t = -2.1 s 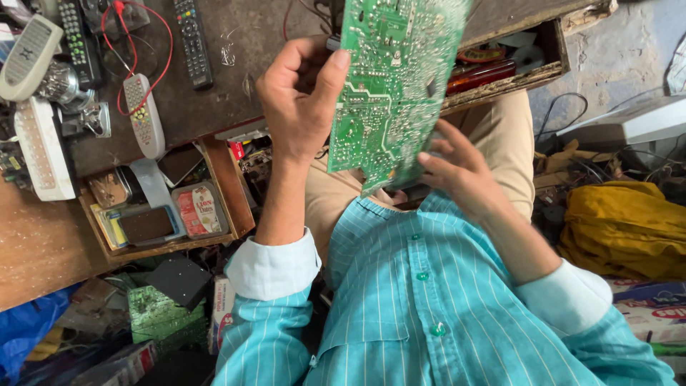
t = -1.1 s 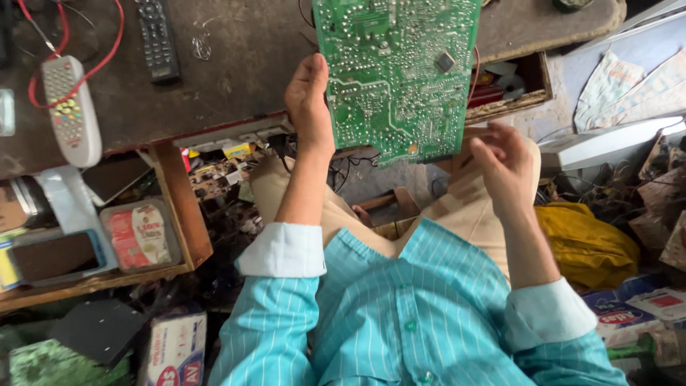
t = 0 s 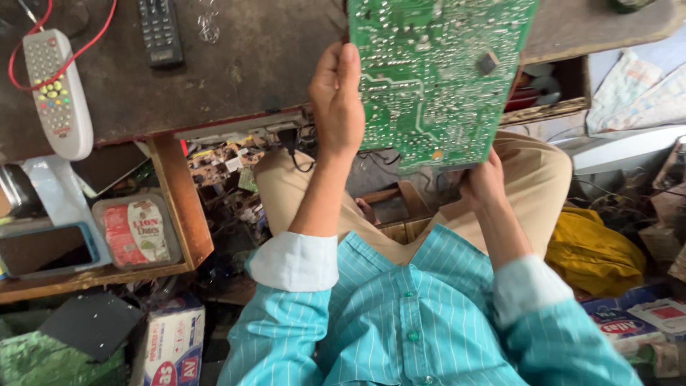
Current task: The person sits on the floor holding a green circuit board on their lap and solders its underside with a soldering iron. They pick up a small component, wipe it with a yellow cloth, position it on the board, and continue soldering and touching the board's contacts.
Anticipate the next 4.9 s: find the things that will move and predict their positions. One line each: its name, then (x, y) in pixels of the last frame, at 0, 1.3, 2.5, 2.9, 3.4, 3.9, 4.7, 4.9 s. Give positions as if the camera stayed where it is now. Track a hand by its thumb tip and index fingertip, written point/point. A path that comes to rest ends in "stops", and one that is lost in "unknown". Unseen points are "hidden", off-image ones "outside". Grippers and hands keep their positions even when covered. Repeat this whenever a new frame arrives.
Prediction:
green circuit board: (434, 73) (419, 60) (417, 62) (417, 62) (418, 61) (416, 59) (423, 69) (444, 70)
yellow-handled soldering iron: hidden outside (664, 44) (681, 52) (679, 76) outside (652, 84) (642, 88)
left hand: (347, 50)/(364, 52) (335, 53)/(353, 50) (332, 54)/(352, 51) (333, 53)/(353, 53) (333, 53)/(352, 56) (333, 53)/(353, 51) (339, 54)/(349, 67) (353, 54)/(365, 62)
right hand: (461, 148)/(467, 119) outside outside/(668, 57) outside outside outside outside (678, 131)/(641, 135)

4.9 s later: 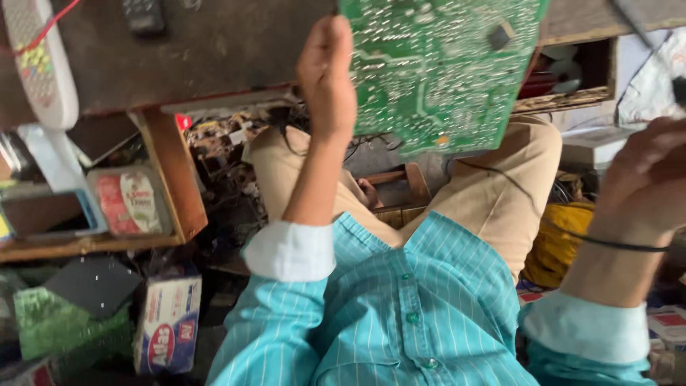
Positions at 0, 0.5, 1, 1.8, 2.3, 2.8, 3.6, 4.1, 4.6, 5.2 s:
green circuit board: (439, 51) (449, 45) (450, 43) (452, 43) (451, 42) (450, 43) (451, 46) (449, 44) (439, 50) (404, 41)
yellow-handled soldering iron: (673, 80) (494, 104) (478, 100) (465, 105) (459, 110) (473, 105) (468, 106) (494, 105) (572, 67) outside
left hand: (337, 29)/(353, 38) (344, 23)/(366, 7) (348, 24)/(369, 8) (349, 24)/(367, 2) (350, 23)/outside (346, 24)/(370, 14) (349, 26)/(366, 5) (347, 23)/(369, 9) (338, 24)/(364, 28) (308, 22)/(334, 28)
right hand: outside/(664, 135) (537, 129)/(526, 114) (515, 122)/(507, 104) (496, 127)/(487, 111) (491, 133)/(484, 116) (507, 127)/(496, 108) (503, 126)/(492, 111) (534, 127)/(518, 109) outside outside

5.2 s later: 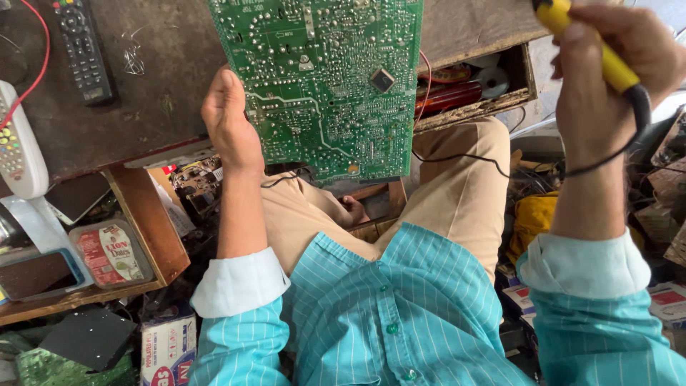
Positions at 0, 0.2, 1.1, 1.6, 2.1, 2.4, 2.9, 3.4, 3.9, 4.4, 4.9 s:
green circuit board: (322, 77) (321, 77) (331, 75) (331, 75) (330, 75) (329, 74) (329, 72) (343, 71) (370, 73) (366, 77) (367, 78)
yellow-handled soldering iron: (557, 15) (590, 21) (541, 24) (528, 21) (672, 24) (649, 27) (656, 30) outside (412, 136) (391, 129) (390, 132)
left hand: (227, 75)/(254, 76) (226, 73)/(256, 74) (235, 74)/(265, 74) (234, 72)/(265, 72) (236, 74)/(265, 74) (235, 74)/(265, 73) (234, 73)/(259, 90) (249, 73)/(274, 85) (275, 64)/(294, 76) (275, 69)/(296, 78) (281, 75)/(295, 58)
right hand: (583, 31)/(570, 30) outside/(550, 22) (575, 42)/(561, 32) (571, 34)/(552, 25) outside/(659, 53) (682, 47)/(653, 60) outside/(652, 67) outside/(675, 74) (446, 153)/(436, 134) (421, 146)/(409, 129) (418, 150)/(412, 132)

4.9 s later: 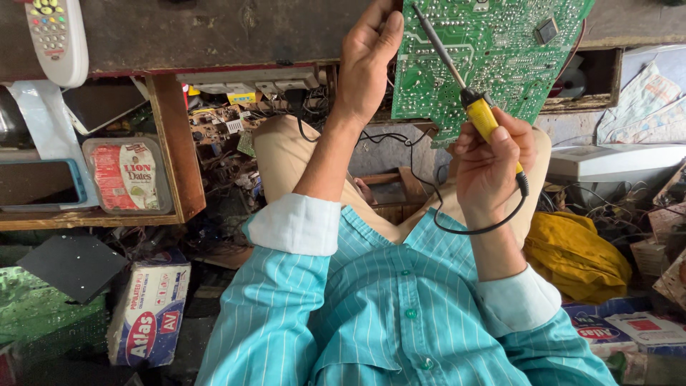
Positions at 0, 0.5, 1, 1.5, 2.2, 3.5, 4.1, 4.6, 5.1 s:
yellow-handled soldering iron: (477, 109) (496, 109) (483, 107) (485, 108) (483, 110) (633, 108) (660, 138) (567, 86) (577, 69)
small coil of solder wire: hidden hidden hidden hidden hidden hidden hidden (387, 97) (430, 136)
right hand: (505, 131)/(499, 114) (524, 134)/(515, 115) (517, 130)/(507, 111) (517, 128)/(504, 110) (501, 134)/(503, 123) (651, 175)/(645, 149) (669, 150)/(655, 116) (532, 125)/(540, 104) (497, 119)/(527, 95)

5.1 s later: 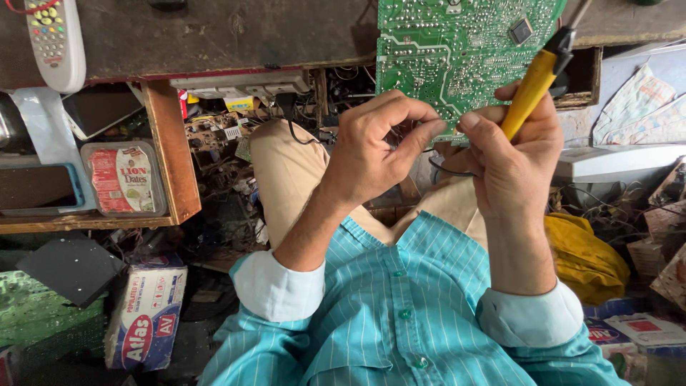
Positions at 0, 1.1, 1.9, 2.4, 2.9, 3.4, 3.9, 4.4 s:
yellow-handled soldering iron: (544, 64) (482, 100) (481, 102) (482, 101) (479, 101) (486, 102) (479, 100) (505, 101)
small coil of solder wire: (402, 131) (348, 63) (349, 69) (349, 68) (351, 36) (350, 32) (350, 36) (347, 37)
left hand: (438, 124)/(433, 119) (372, 36)/(368, 42) (374, 39)/(369, 47) (373, 37)/(370, 41) (365, 27)/(352, 35) (377, 28)/(365, 16) (377, 28)/(365, 17) (374, 26)/(364, 7)
right hand: (472, 116)/(501, 92) (493, 119)/(506, 105) (492, 118)/(504, 106) (491, 117)/(505, 104) (488, 117)/(501, 106) (498, 120)/(508, 106) (490, 116)/(502, 104) (513, 122)/(523, 109)

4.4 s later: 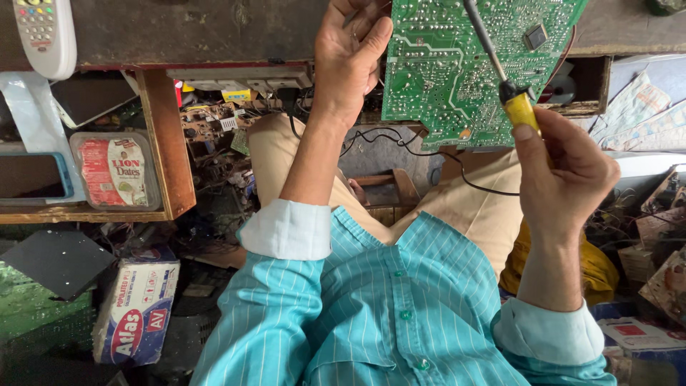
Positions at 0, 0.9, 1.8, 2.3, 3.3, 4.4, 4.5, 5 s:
yellow-handled soldering iron: (517, 105) (489, 115) (475, 110) (476, 110) (473, 108) (471, 110) (469, 110) (463, 117)
small coil of solder wire: (356, 32) (364, 29) (367, 28) (368, 27) (241, 16) stops
left hand: (385, 21)/(374, 1) (370, 34)/(366, 40) (375, 27)/(369, 34) (379, 23)/(371, 32) (380, 4)/(378, 18) (394, 25)/(400, 10) (393, 23)/(398, 9) (389, 23)/(393, 8)
right hand: (524, 127)/(535, 114) (498, 136)/(511, 119) (486, 131)/(497, 114) (487, 131)/(497, 114) (484, 127)/(494, 109) (482, 131)/(494, 115) (480, 132)/(492, 115) (470, 140)/(485, 125)

